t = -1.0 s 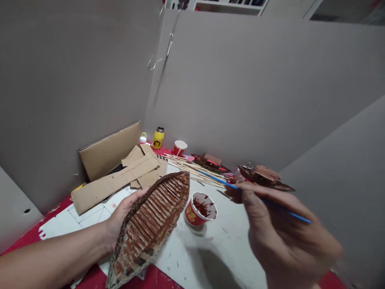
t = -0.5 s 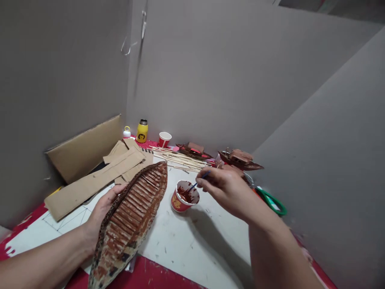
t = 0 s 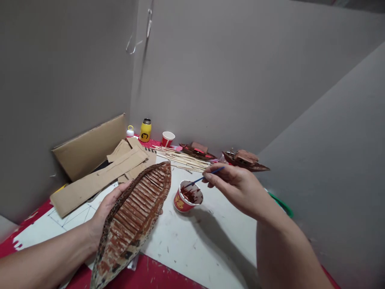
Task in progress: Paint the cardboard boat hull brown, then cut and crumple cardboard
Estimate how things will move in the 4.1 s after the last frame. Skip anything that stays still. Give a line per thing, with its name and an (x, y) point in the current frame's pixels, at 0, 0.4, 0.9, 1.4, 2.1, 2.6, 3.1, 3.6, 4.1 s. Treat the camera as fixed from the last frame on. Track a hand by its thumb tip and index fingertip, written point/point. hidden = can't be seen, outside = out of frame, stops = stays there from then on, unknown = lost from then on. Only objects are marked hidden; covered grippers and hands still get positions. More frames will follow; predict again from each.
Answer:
blue paintbrush: (202, 178) (193, 185) (212, 177) (235, 161) (188, 178) (202, 170) (190, 181) (206, 173) (201, 176)
left hand: (133, 186)/(149, 189) (135, 186)/(152, 191) (135, 185)/(154, 193) (137, 185)/(158, 198) (139, 192)/(148, 190) (138, 192)/(149, 193) (139, 191)/(151, 196) stops
right hand: (205, 174)/(203, 179) (191, 182)/(190, 190) (217, 167)/(217, 173) (248, 151)/(243, 159) (204, 174)/(200, 174) (216, 166)/(214, 166) (201, 179)/(198, 178) (214, 170)/(214, 169) (209, 178)/(211, 174)

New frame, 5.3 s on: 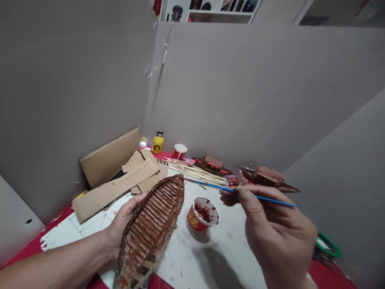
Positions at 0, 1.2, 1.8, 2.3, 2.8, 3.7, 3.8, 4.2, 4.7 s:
brown cardboard boat hull: (150, 230) (151, 232) (151, 234) (152, 235) (151, 233) (149, 230) (149, 230) (149, 226) (152, 222)
blue paintbrush: (233, 191) (192, 228) (198, 218) (195, 229) (252, 193) (222, 196) (228, 198) (269, 191) (213, 228)
left hand: (150, 196)/(163, 203) (149, 196)/(164, 208) (153, 198)/(167, 208) (154, 198)/(166, 210) (151, 198)/(165, 206) (150, 197)/(168, 202) (150, 197)/(168, 204) (151, 195)/(165, 202) (148, 191)/(160, 194)
right hand: (237, 192)/(238, 190) (203, 235)/(197, 227) (206, 219)/(199, 217) (205, 232)/(200, 226) (262, 191)/(261, 191) (223, 191)/(224, 197) (230, 191)/(232, 198) (271, 183)/(273, 185) (223, 218)/(219, 221)

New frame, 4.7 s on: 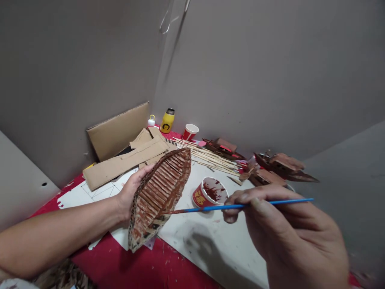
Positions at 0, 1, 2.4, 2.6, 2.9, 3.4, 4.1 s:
blue paintbrush: (233, 206) (236, 203) (244, 185) (250, 193) (250, 229) (214, 248) (211, 247)
left hand: (157, 167)/(169, 170) (157, 162)/(167, 166) (159, 168)/(170, 177) (161, 166)/(171, 174) (160, 166)/(172, 175) (162, 171)/(172, 176) (163, 171)/(173, 179)
right hand: (248, 198)/(243, 200) (232, 206)/(232, 204) (241, 187)/(242, 178) (253, 196)/(248, 188) (255, 228)/(244, 224) (213, 246)/(207, 252) (216, 252)/(211, 262)

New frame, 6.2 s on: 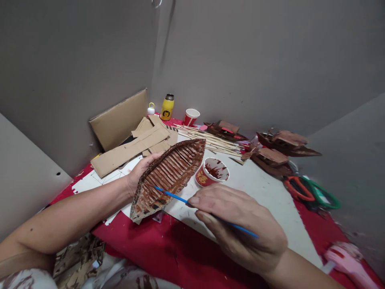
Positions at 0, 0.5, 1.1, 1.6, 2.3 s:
blue paintbrush: (197, 207) (205, 199) (211, 177) (208, 182) (253, 182)
left hand: (165, 156)/(174, 160) (165, 156)/(177, 163) (166, 155)/(182, 167) stops
right hand: (200, 209)/(190, 211) (207, 202)/(197, 205) (215, 182)/(211, 184) (215, 188)/(206, 190) (243, 184)/(242, 189)

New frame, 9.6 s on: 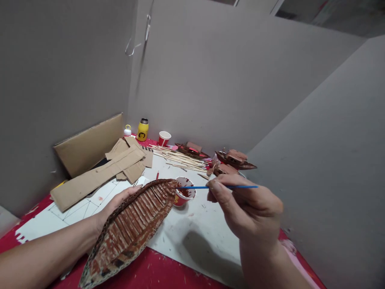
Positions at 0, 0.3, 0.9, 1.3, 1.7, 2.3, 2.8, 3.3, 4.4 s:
brown cardboard boat hull: (129, 230) (130, 230) (130, 229) (135, 220) (136, 221) (138, 219) (138, 216) (139, 218) (140, 214)
blue paintbrush: (215, 187) (224, 185) (222, 186) (212, 194) (194, 205) (205, 211) (189, 233) (191, 227) (185, 234)
left hand: (143, 189)/(158, 197) (143, 189)/(159, 199) (143, 188)/(159, 197) (139, 185)/(152, 186) (142, 185)/(150, 191) (141, 184)/(151, 192) (141, 182)/(148, 189) (143, 186)/(155, 186) (141, 184)/(151, 188)
right hand: (208, 185)/(208, 191) (220, 182)/(221, 186) (220, 184)/(220, 189) (209, 190)/(209, 194) (192, 206)/(190, 212) (203, 207)/(201, 217) (192, 229)/(190, 247) (186, 228)/(183, 242) (182, 231)/(183, 255)

